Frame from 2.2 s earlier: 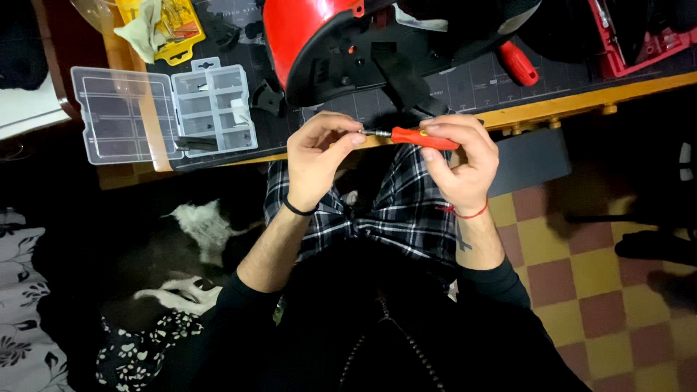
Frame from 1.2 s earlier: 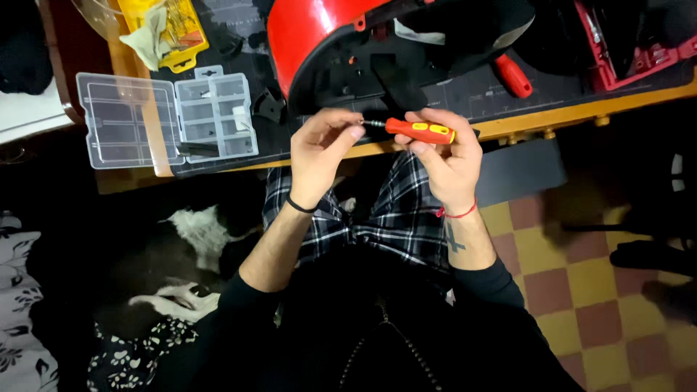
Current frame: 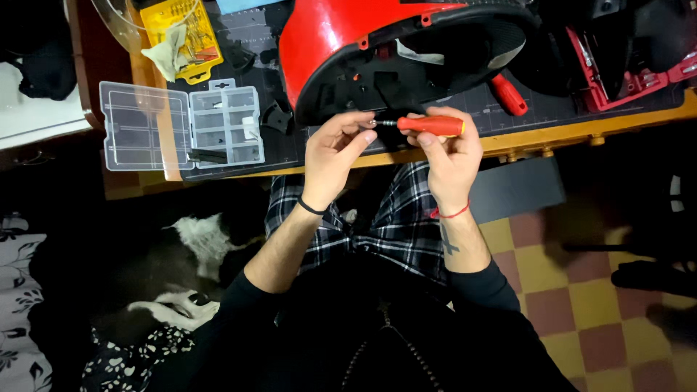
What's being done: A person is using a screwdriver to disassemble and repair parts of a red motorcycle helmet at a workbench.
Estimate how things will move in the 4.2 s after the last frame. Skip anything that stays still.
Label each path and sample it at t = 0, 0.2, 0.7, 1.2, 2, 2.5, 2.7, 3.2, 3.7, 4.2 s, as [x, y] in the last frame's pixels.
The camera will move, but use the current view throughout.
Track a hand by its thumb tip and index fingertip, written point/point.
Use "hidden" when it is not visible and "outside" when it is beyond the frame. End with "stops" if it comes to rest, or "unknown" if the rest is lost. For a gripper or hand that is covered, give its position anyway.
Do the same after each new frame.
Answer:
red and yellow screwdriver: [423, 125] [423, 123] [415, 106] [400, 91] hidden hidden hidden [360, 81] [359, 82] [368, 83]
red and black motorcycle helmet: [412, 46] [412, 46] [412, 46] [391, 26] [398, 18] [397, 18] [397, 16] [393, 20] [396, 33] [401, 49]
small metal screw: [370, 123] [372, 120] [365, 109] [356, 101] hidden hidden hidden hidden hidden hidden
left hand: [376, 133]/[373, 116] [376, 133]/[371, 109] [313, 138]/[311, 136] [309, 111]/[280, 40] [319, 133]/[297, 66] [320, 132]/[297, 65] [317, 129]/[294, 61] [309, 115]/[284, 53] stops
right hand: [421, 133]/[431, 111] [423, 129]/[433, 107] [416, 112]/[426, 90] [398, 94]/[404, 76] [399, 94]/[402, 111] [386, 89]/[390, 93] [375, 97]/[385, 96] [371, 67]/[377, 54] [371, 76]/[373, 69] [361, 77]/[384, 82]

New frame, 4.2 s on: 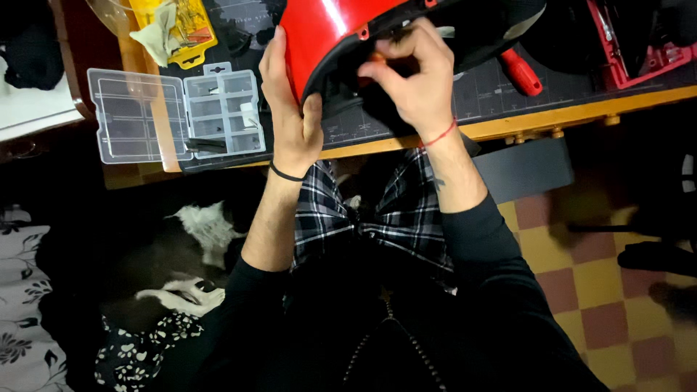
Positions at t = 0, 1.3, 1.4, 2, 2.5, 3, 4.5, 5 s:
red and yellow screwdriver: [372, 65] [364, 67] [367, 68] [368, 66] [373, 62] [359, 71] stops
red and black motorcycle helmet: [412, 27] [415, 27] [415, 29] [418, 36] [417, 32] [420, 37] stops
left hand: [313, 96]/[279, 37] [322, 97]/[287, 34] [320, 96]/[286, 36] [320, 95]/[285, 26] [318, 90]/[287, 19] [323, 96]/[288, 29] stops
right hand: [365, 58]/[390, 63] [370, 62]/[366, 51] [375, 63]/[372, 50] [375, 59]/[378, 47] [382, 67]/[385, 40] [357, 76]/[364, 61] [362, 71]/[360, 65] [353, 71]/[357, 75]

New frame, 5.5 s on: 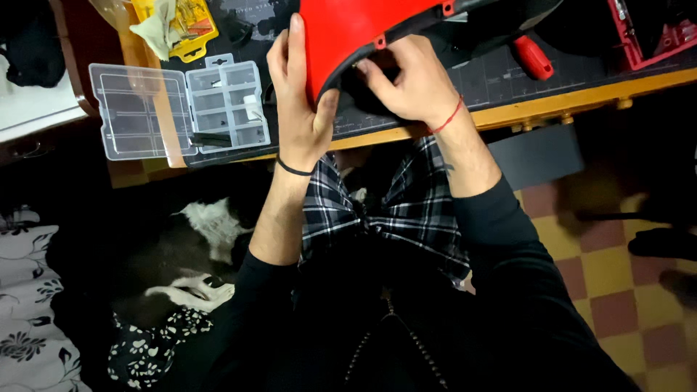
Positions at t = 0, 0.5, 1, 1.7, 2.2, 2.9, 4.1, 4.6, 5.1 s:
red and yellow screwdriver: [363, 65] [360, 68] [367, 57] [372, 64] [383, 49] [431, 91] [445, 100] [441, 100] [435, 94]
red and black motorcycle helmet: [432, 24] [423, 23] [418, 18] [422, 24] [426, 23] [425, 21] [424, 4] outside outside
left hand: [331, 97]/[295, 24] [323, 90]/[284, 19] [315, 80]/[280, 13] [321, 85]/[286, 8] [325, 84]/[289, 13] [326, 72]/[293, 3] [351, 86]/[360, 83] [349, 84]/[354, 80] [351, 82]/[352, 72]
right hand: [363, 65]/[367, 66] [370, 66]/[352, 52] [357, 62]/[362, 41] [383, 54]/[361, 32] [353, 69]/[372, 48] [426, 103]/[453, 97] [446, 104]/[460, 92] [442, 103]/[456, 91] [431, 105]/[446, 90]

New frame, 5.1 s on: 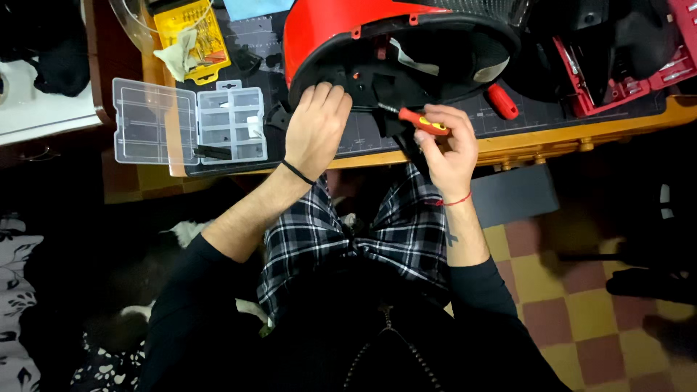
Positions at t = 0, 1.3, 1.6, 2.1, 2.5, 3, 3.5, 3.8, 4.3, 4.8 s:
red and yellow screwdriver: [417, 120] [384, 94] [377, 97] [365, 97] [353, 97] [351, 100] [367, 95] [373, 101] [404, 119] [406, 130]
red and black motorcycle helmet: [405, 41] [404, 50] [407, 54] [407, 56] [403, 54] [403, 57] [405, 58] [404, 50] [407, 40] [408, 37]
left hand: [345, 108]/[347, 99] [325, 103]/[292, 38] [327, 111]/[291, 45] [327, 113]/[290, 45] [324, 106]/[287, 41] [328, 112]/[288, 49] [329, 116]/[288, 51] [325, 107]/[287, 43] [312, 88]/[291, 21] [292, 105]/[267, 57]
right hand: [414, 129]/[427, 116] [391, 98]/[402, 71] [383, 102]/[391, 78] [366, 98]/[372, 78] [362, 94]/[358, 85] [346, 101]/[347, 100] [343, 103]/[371, 87] [356, 113]/[374, 89] [404, 130]/[433, 127] [406, 139]/[434, 140]

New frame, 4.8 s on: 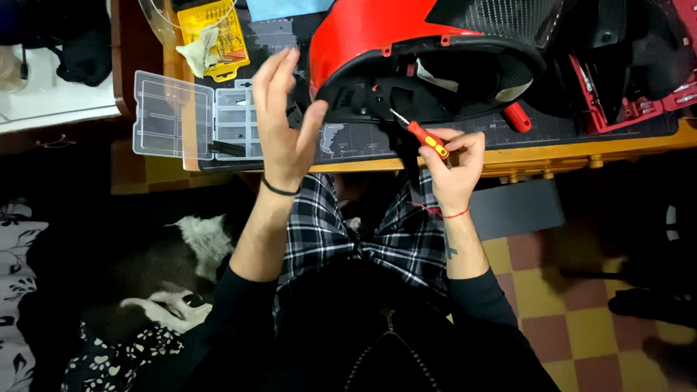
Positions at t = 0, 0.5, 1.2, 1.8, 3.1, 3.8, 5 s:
red and yellow screwdriver: [423, 136] [420, 138] [405, 138] [404, 140] [398, 142] [372, 141] [341, 151]
left hand: [315, 105]/[294, 58] [322, 94]/[289, 55] [310, 107]/[289, 68] [334, 96]/[309, 65] [309, 120]/[301, 85] [238, 125]/[223, 92] [219, 105]/[223, 96]
right hand: [422, 146]/[449, 148] [423, 147]/[442, 139] [409, 146]/[415, 138] [407, 150]/[413, 138] [404, 151]/[410, 133] [375, 151]/[378, 128] [341, 162]/[349, 142]

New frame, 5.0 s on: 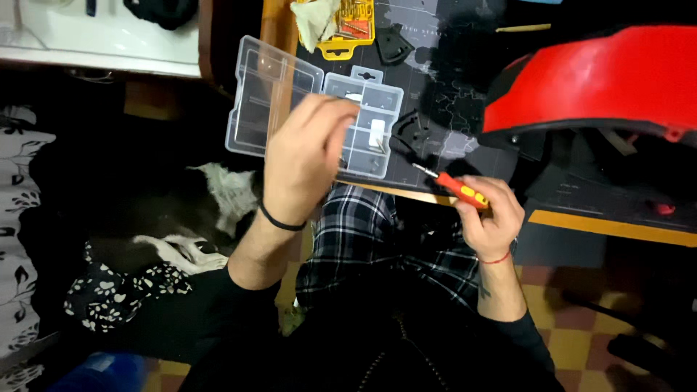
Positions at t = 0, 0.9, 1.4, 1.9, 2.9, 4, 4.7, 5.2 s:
red and yellow screwdriver: [455, 186] [461, 187] [460, 186] [461, 186] [460, 187] [512, 190] [564, 238] [572, 228]
small metal screw: hidden hidden hidden hidden hidden [464, 167] [528, 216] [533, 211]
left hand: [349, 115]/[357, 105] [371, 85]/[381, 86] [383, 107]/[382, 109] [386, 110]/[387, 104] [384, 106]/[384, 109] [465, 172]/[469, 144] [532, 223]/[537, 204] [530, 214]/[535, 205]
right hand: [455, 202]/[466, 177] [463, 203]/[471, 181] [462, 200]/[469, 180] [463, 197]/[469, 177] [462, 197]/[467, 177] [516, 208]/[528, 185] [568, 252]/[587, 231] [573, 246]/[589, 217]

